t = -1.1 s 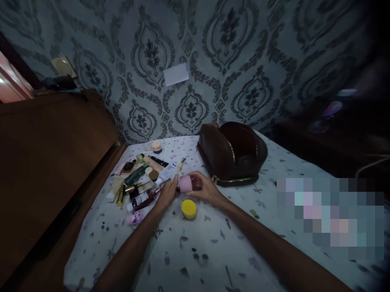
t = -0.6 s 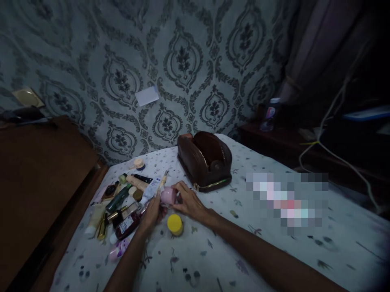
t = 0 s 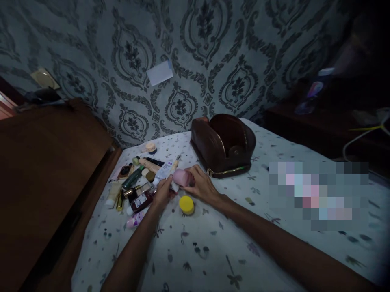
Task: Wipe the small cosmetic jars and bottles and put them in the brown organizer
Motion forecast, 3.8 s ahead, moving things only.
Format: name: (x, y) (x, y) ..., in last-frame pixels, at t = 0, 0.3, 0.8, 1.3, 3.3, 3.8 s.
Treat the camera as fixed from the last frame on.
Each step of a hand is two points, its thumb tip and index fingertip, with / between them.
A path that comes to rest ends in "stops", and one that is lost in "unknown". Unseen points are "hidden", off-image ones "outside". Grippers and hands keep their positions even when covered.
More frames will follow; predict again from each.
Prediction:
small pink cosmetic bottle: (182, 177) (187, 178) (186, 172) (184, 178) hidden (233, 154)
white wipe: (174, 187) (173, 176) (179, 182) (171, 180) hidden hidden
left hand: (172, 174)/(174, 184) (176, 177)/(175, 182) (179, 186)/(173, 193) (177, 182)/(173, 189) (184, 186)/(180, 191) (185, 187)/(179, 195)
right hand: (182, 185)/(183, 173) (184, 185)/(183, 173) (184, 175)/(187, 172) (185, 178)/(184, 176) (223, 151)/(223, 150) (260, 187)/(237, 164)

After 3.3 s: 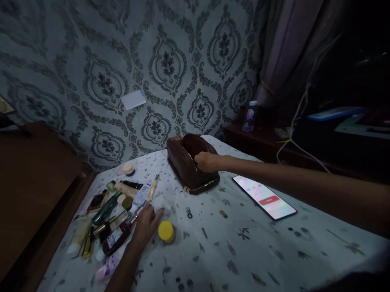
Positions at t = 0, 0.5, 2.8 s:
right hand: (193, 169)/(194, 167) (227, 198)/(205, 180) (200, 161)/(196, 159)

